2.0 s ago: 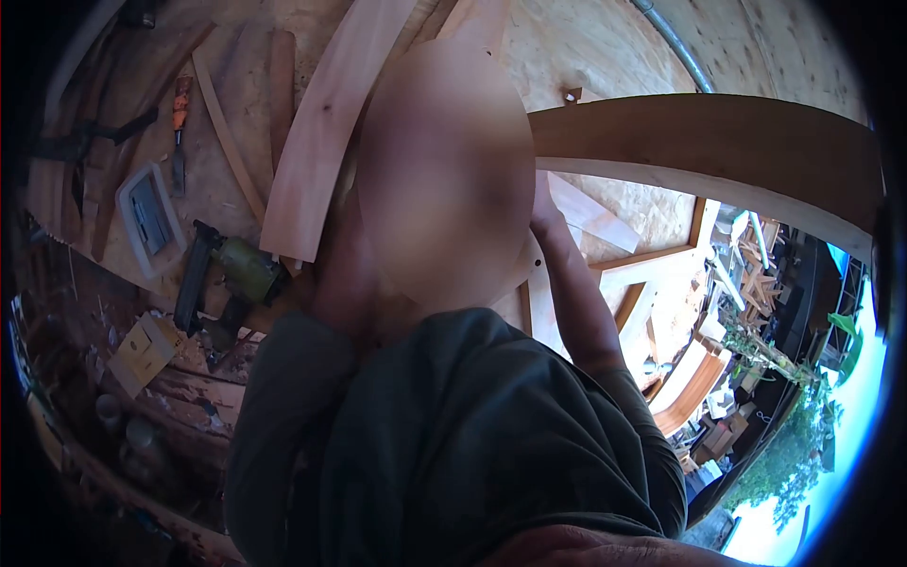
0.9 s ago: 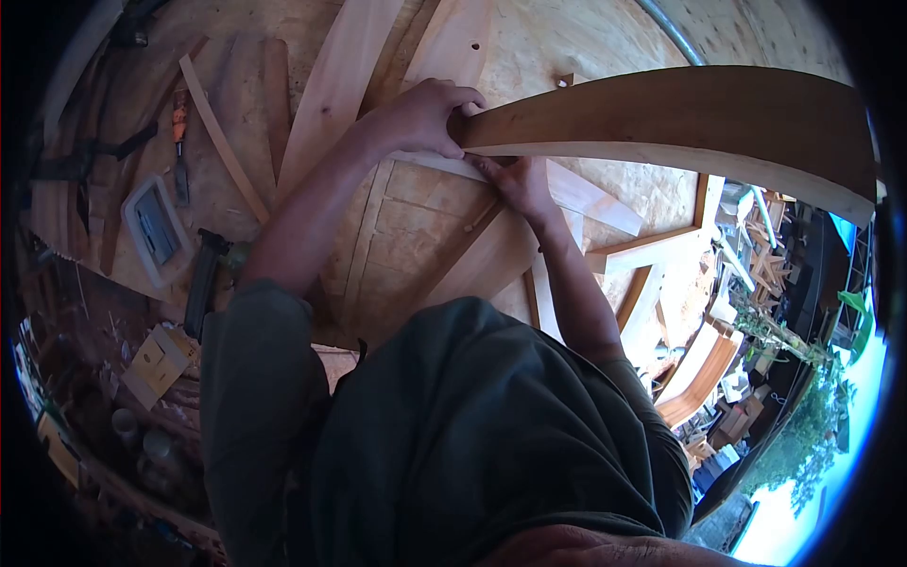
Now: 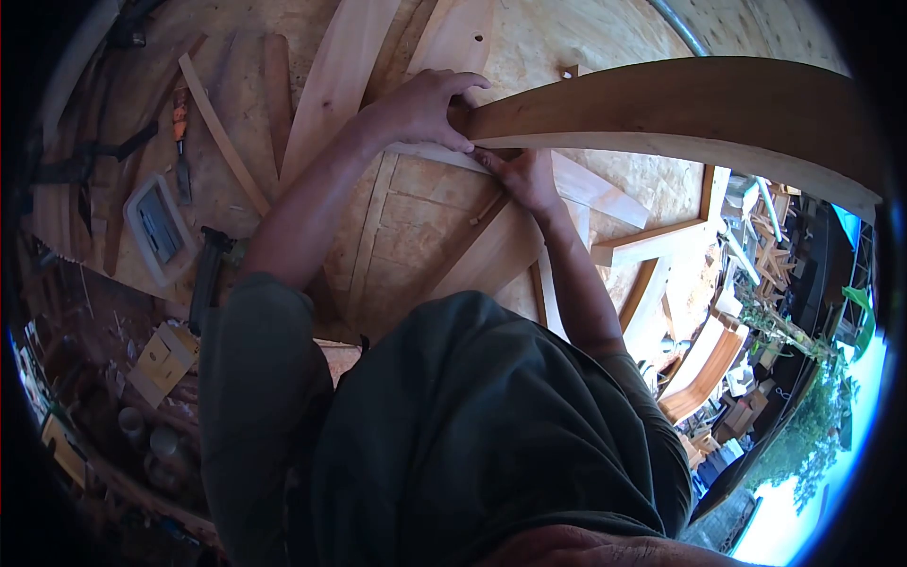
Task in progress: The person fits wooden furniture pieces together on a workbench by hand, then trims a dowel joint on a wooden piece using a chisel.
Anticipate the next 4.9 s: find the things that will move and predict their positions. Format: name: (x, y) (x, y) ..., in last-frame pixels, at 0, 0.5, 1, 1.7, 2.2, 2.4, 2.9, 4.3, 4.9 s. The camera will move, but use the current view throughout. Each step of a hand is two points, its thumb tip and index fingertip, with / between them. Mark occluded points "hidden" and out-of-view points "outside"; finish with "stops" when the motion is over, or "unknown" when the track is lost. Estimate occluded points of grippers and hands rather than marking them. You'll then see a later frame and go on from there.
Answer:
tapered wooden leg with dowel ends: (659, 109) (660, 104) (663, 101) (666, 96) (670, 94) (669, 93) (638, 93) (653, 102) (654, 100)

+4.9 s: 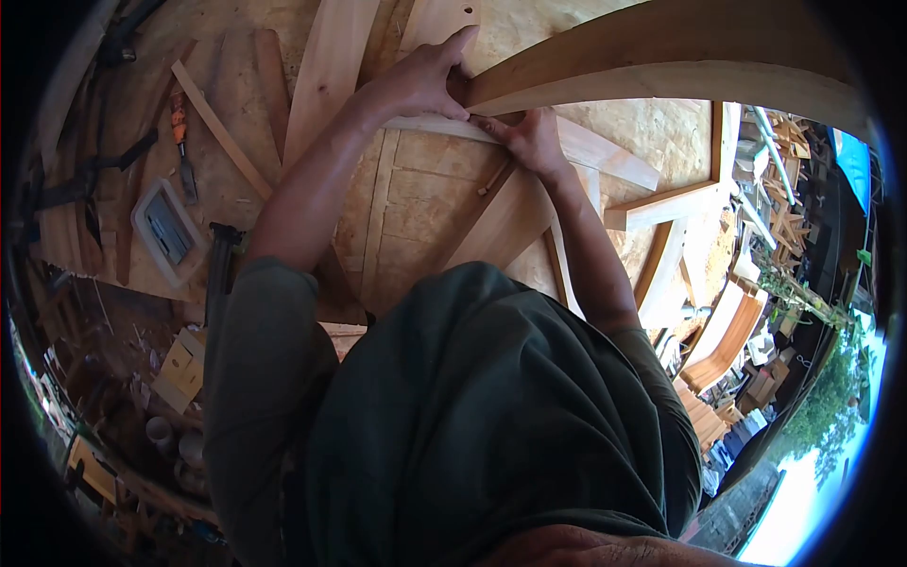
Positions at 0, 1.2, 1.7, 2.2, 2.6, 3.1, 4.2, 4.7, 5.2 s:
tapered wooden leg with dowel ends: (649, 51) outside outside (540, 82) (540, 82) (540, 82) (621, 40) (256, 422) (192, 477)
left hand: (462, 116)/(475, 33) (475, 133)/(483, 77) (477, 132)/(476, 64) (534, 411)/(538, 367) outside/(578, 561) outside (365, 452)/(367, 432) (201, 529)/(155, 484) outside
right hand: (480, 125)/(494, 89) (574, 246)/(609, 206) (573, 273)/(605, 243) (570, 266)/(595, 240) (569, 265)/(590, 240) (563, 257)/(582, 233) (616, 40)/(654, 8) (362, 525)/(319, 438) (161, 297)/(159, 242)

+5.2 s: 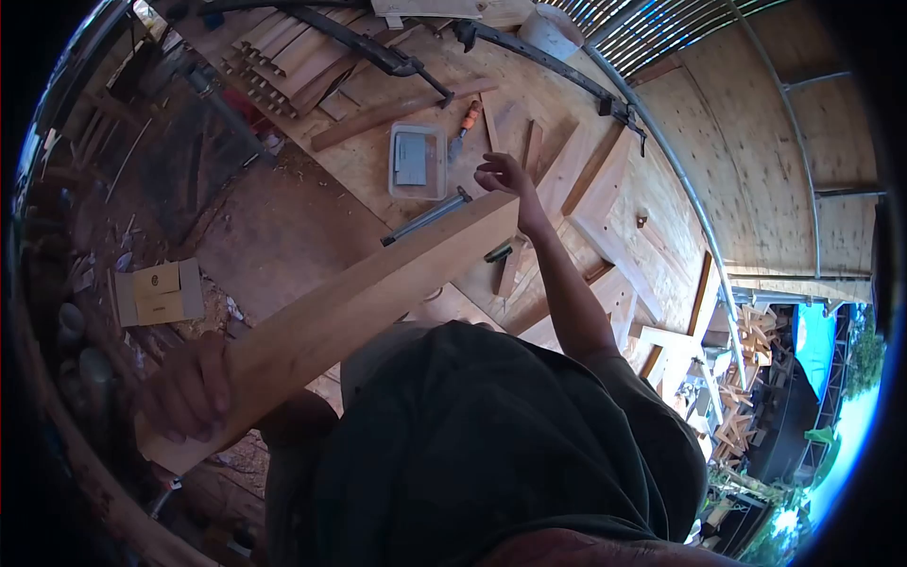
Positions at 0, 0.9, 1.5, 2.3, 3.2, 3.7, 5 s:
tapered wooden leg with dowel ends: (361, 309) (541, 314) (613, 334) (609, 349) (591, 376) (586, 388) (574, 391)
chisel with orange handle: (465, 128) (696, 207) (773, 396) (753, 404) (727, 442) (695, 462) (653, 486)
left hand: (169, 478)/(176, 437) (541, 363)/(577, 301) (644, 364)/(648, 333) (641, 382)/(650, 351) (635, 401)/(639, 378) (627, 402)/(639, 388) (611, 421)/(616, 406)
right hand: (476, 181)/(483, 160) (717, 193)/(711, 180) (797, 422)/(821, 362) (781, 436)/(792, 396) (747, 485)/(767, 450) (717, 512)/(728, 469) (669, 521)/(666, 506)

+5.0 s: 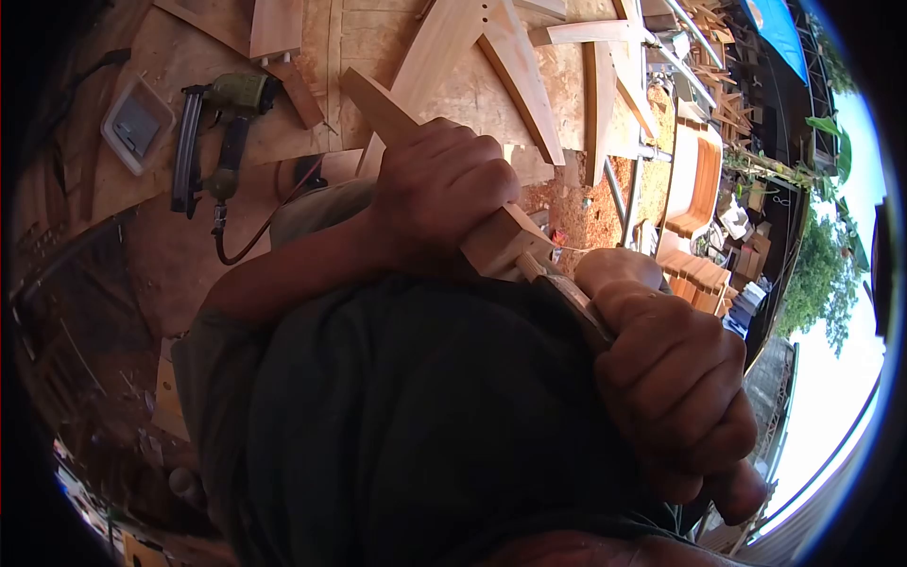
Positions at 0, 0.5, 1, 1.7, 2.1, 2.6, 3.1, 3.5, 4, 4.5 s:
tapered wooden leg with dowel ends: (446, 184) (454, 181) (458, 103) outside outside outside outside outside outside outside
chisel with orange handle: (645, 376) (658, 381) (768, 304) (453, 61) (465, 65) stops
left hand: (513, 223)/(499, 196) (525, 226)/(508, 201) (490, 122)/(479, 42) unknown
right hand: (668, 507)/(671, 458) (666, 489)/(673, 443) (816, 394)/(803, 362) (455, 78)/(470, 40) (585, 9)/outside outside outside unknown

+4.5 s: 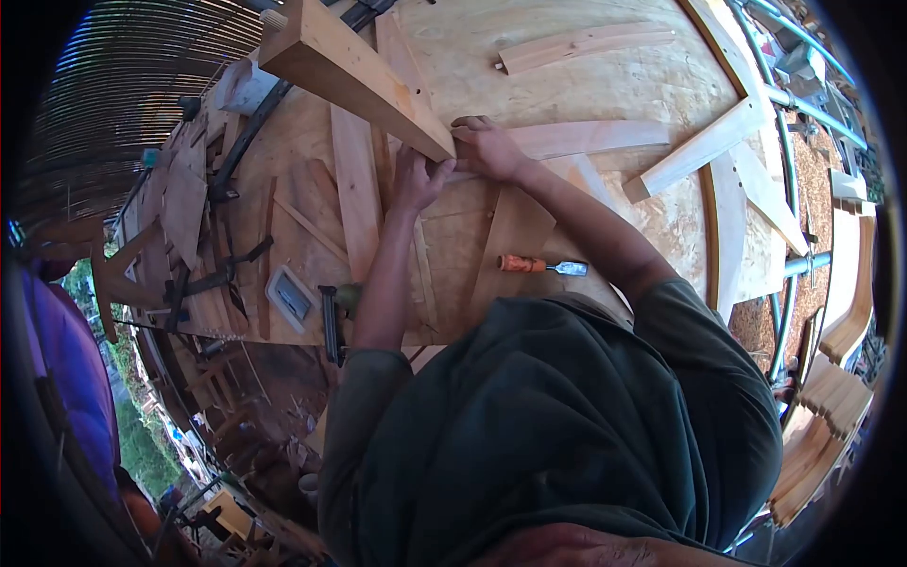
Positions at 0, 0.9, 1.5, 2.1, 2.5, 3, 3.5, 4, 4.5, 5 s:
tapered wooden leg with dowel ends: (371, 88) (444, 46) (489, 45) (484, 38) (486, 25) (475, 28) (421, 51) (363, 384) (386, 419) (380, 424)
left hand: (453, 162)/(439, 141) (409, 153)/(388, 125) (405, 151)/(390, 131) (406, 152)/(392, 133) (406, 153)/(392, 134) (405, 153)/(393, 132) (370, 219)/(365, 174) (379, 440)/(338, 381) (377, 456)/(373, 418) (360, 463)/(371, 404)
right hand: (455, 163)/(452, 134) (447, 167)/(446, 138) (440, 171)/(443, 149) (440, 171)/(445, 149) (443, 170)/(449, 144) (443, 174)/(443, 145) (398, 192)/(392, 159) (393, 411)/(350, 360) (408, 392)/(365, 391) (506, 299)/(510, 268)

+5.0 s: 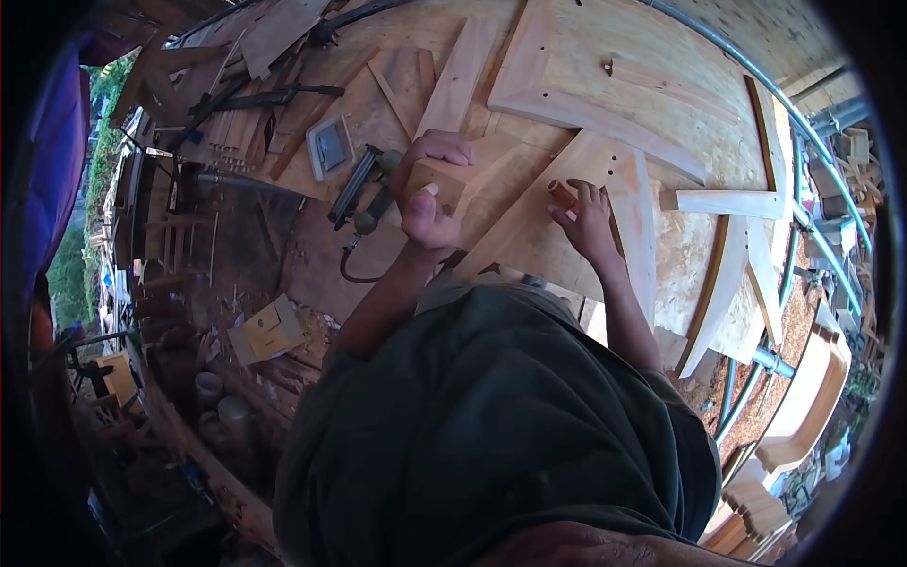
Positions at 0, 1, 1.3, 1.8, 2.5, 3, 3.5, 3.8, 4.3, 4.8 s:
tapered wooden leg with dowel ends: (471, 166) (438, 235) (440, 226) (438, 227) (448, 226) (446, 228) (435, 211) (454, 205) (449, 185) (447, 167)
chisel with orange handle: (574, 206) (640, 229) (631, 265) (568, 302) (575, 346) (570, 353) (525, 431) (500, 442) (519, 445) (519, 404)
left hand: (423, 194)/(460, 158) (458, 252)/(461, 216) (461, 245)/(460, 210) (456, 253)/(457, 215) (461, 252)/(463, 210) (461, 256)/(462, 215) (466, 303)/(463, 253) (476, 318)/(487, 265) (477, 304)/(477, 239) (474, 262)/(478, 206)
right hand: (552, 209)/(565, 186) (763, 212)/(337, 191) (601, 356)/(346, 192) (272, 417)/(287, 255) (323, 487)/(311, 306) (324, 474)/(321, 313) (360, 525)/(384, 412) (343, 510)/(375, 403) (389, 507)/(409, 397) (365, 435)/(393, 357)

